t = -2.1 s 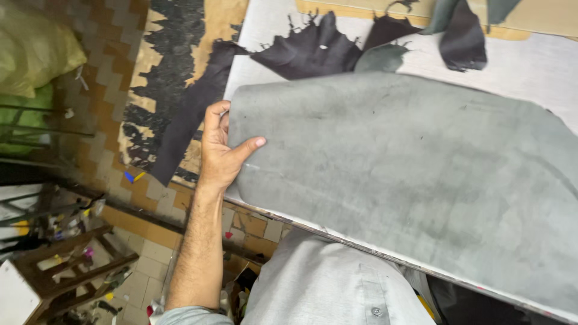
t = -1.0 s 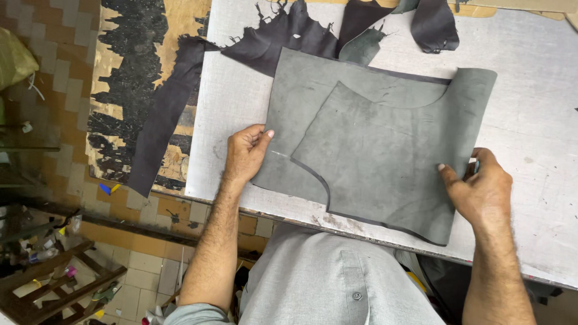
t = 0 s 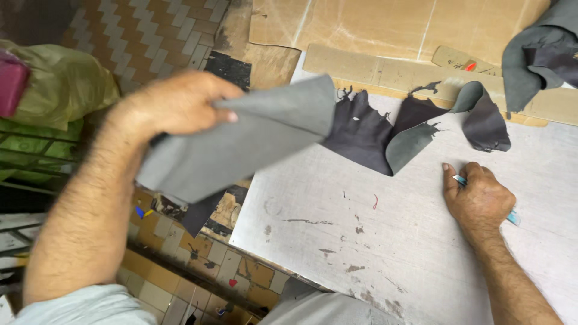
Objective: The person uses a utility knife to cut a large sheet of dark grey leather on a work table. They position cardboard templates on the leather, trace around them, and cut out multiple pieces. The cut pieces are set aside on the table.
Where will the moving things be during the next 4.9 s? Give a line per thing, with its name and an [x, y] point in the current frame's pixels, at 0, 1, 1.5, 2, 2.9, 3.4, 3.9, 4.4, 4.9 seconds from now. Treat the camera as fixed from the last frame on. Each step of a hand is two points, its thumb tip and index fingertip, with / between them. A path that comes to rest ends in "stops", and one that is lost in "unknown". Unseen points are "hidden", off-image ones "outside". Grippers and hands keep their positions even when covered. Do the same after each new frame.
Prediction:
grey cut leather panels: [237, 143] [258, 72] stops
long ragged leather strip: [366, 134] [362, 137] [346, 108] [394, 105] [368, 111] stops
wide dark leather offcut with holes: outside outside outside outside outside outside [527, 282] [533, 268] [505, 253]
blue utility knife: [485, 199] [511, 151] outside outside outside outside outside stops
left hand: [231, 117]/[243, 112] [320, 138]/[308, 122] [306, 82]/[300, 73] [377, 127]/[369, 101] [454, 265]/[451, 246] [428, 245]/[408, 197] [430, 219]/[415, 177] [413, 204]/[401, 197] [402, 201]/[399, 198]
right hand: [447, 169]/[466, 182] [493, 130]/[504, 128] [555, 277]/[561, 278] outside outside outside [573, 282]/outside outside [448, 227]/[503, 197]

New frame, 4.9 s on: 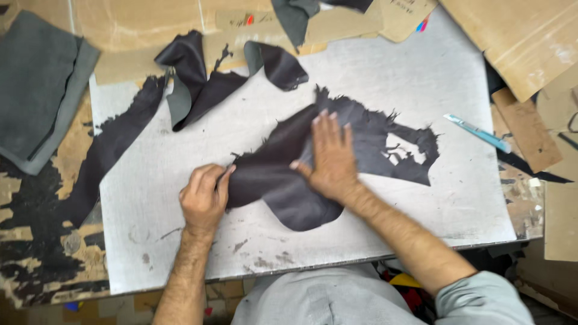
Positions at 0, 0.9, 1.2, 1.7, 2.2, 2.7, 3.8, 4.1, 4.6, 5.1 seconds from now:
wide dark leather offcut with holes: [312, 167] [338, 140] stops
square cardboard template with writing: hidden [398, 3] [404, 0] [440, 106] [357, 156] [308, 183] [303, 177] stops
small pentagonal cardboard template: hidden hidden hidden [449, 75] [357, 114] [298, 146] [294, 144] [295, 144] [258, 112] [229, 113]
left hand: [230, 165]/[223, 165] [286, 125]/[285, 123] [282, 122]/[282, 119] [281, 128]/[281, 122] [291, 219]/[270, 187] [272, 222]/[270, 194] [288, 236]/[272, 204] [279, 174]/[264, 126] [250, 141]/[232, 108] [272, 173]/[264, 154]
right hand: [290, 166]/[317, 119] [406, 21]/[422, 24] [415, 7]/[418, 7] [475, 137]/[482, 131] [391, 184]/[398, 179] [350, 198]/[352, 191] [336, 224]/[345, 199] stops

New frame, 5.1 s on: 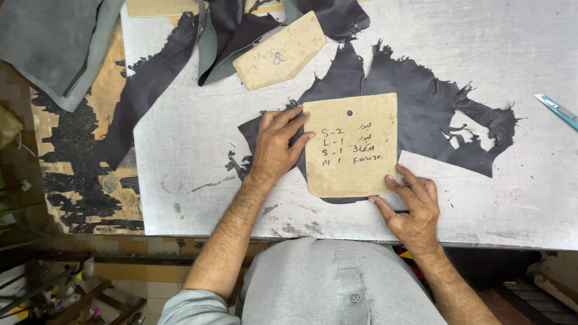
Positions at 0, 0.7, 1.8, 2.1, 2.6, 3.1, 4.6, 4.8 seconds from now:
square cardboard template with writing: [350, 146] [350, 146] [349, 145] [348, 145] [364, 160] [385, 164] [346, 140] [345, 142]
left hand: [313, 138]/[307, 116] [304, 151]/[311, 117] [310, 138]/[299, 91] [307, 140]/[303, 95] [323, 149]/[307, 93] [348, 135]/[333, 75] [296, 177]/[302, 144] [298, 175]/[302, 143]
right hand: [371, 201]/[388, 180] [371, 201]/[389, 179] [373, 199]/[391, 174] [376, 197]/[411, 167] [382, 196]/[414, 165] [438, 162]/[441, 145] [363, 199]/[373, 189] [358, 201]/[372, 189]

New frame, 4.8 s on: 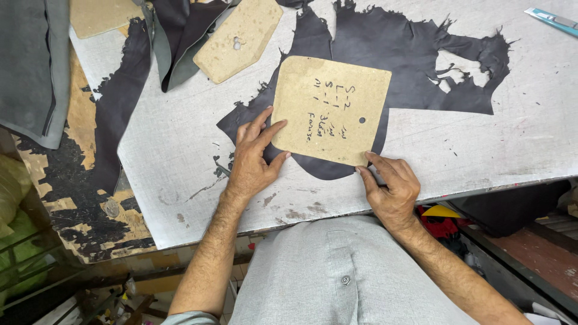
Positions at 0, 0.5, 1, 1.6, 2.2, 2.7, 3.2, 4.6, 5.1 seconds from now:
wide dark leather offcut with holes: [379, 52] [379, 52] [379, 52] [379, 52] [379, 52] [332, 28] [334, 32] [388, 79] [388, 79]
left hand: [291, 157]/[286, 123] [287, 157]/[283, 122] [273, 154]/[270, 104] [290, 156]/[286, 120] [337, 142]/[334, 88] [338, 148]/[347, 85] [332, 125]/[347, 84] [279, 145]/[290, 95] [269, 156]/[291, 100]
right hand: [358, 170]/[369, 153] [382, 163]/[404, 139] [356, 169]/[367, 153] [352, 174]/[362, 161] [363, 95]/[374, 68] [347, 33]/[356, 21] [352, 26]/[367, 14] [355, 164]/[381, 130] [353, 169]/[366, 153]

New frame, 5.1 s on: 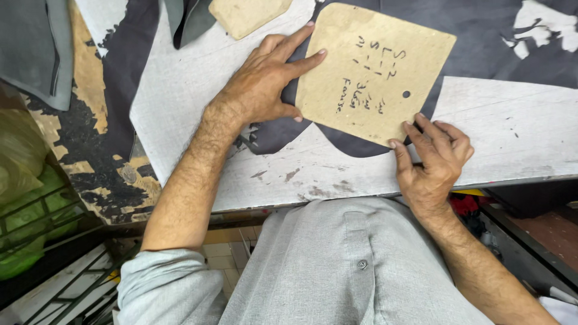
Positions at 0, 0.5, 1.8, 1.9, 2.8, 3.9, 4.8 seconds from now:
square cardboard template with writing: [373, 74] [373, 76] [370, 77] [371, 78] [268, 56] [368, 77] [371, 74]
left hand: [294, 124]/[324, 58] [296, 126]/[324, 57] [315, 132]/[323, 45] [315, 133]/[324, 45] [283, 109]/[287, 44] [307, 132]/[311, 44] [303, 126]/[308, 62]
right hand: [389, 142]/[406, 125] [376, 152]/[402, 130] [370, 160]/[405, 125] [373, 160]/[408, 124] [256, 161]/[250, 141] [376, 156]/[408, 128] [387, 147]/[399, 134]

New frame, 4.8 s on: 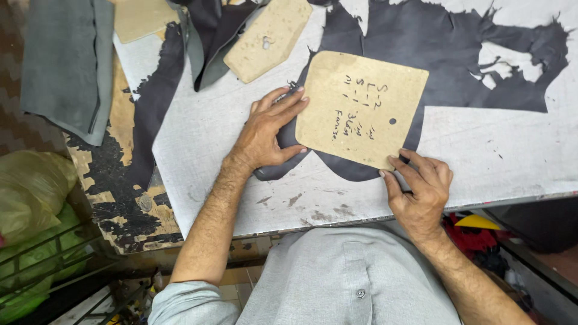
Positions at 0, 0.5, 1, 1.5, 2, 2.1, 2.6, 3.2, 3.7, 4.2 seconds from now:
wide dark leather offcut with holes: [411, 54] [411, 54] [411, 54] [411, 54] [411, 54] [411, 54] [401, 42] [411, 35] stops
left hand: [304, 156]/[305, 101] [304, 150]/[309, 106] [309, 156]/[308, 108] [314, 154]/[311, 106] [379, 158]/[355, 76] [391, 160]/[365, 73] [391, 155]/[377, 60] [389, 153]/[373, 56] [392, 154]/[356, 77] [396, 152]/[358, 90]
right hand: [382, 174]/[391, 161] [384, 172]/[393, 160] [381, 172]/[390, 162] [382, 172]/[388, 159] [414, 107]/[413, 86] [412, 61]/[423, 5] [395, 16]/[405, 5] outside outside outside

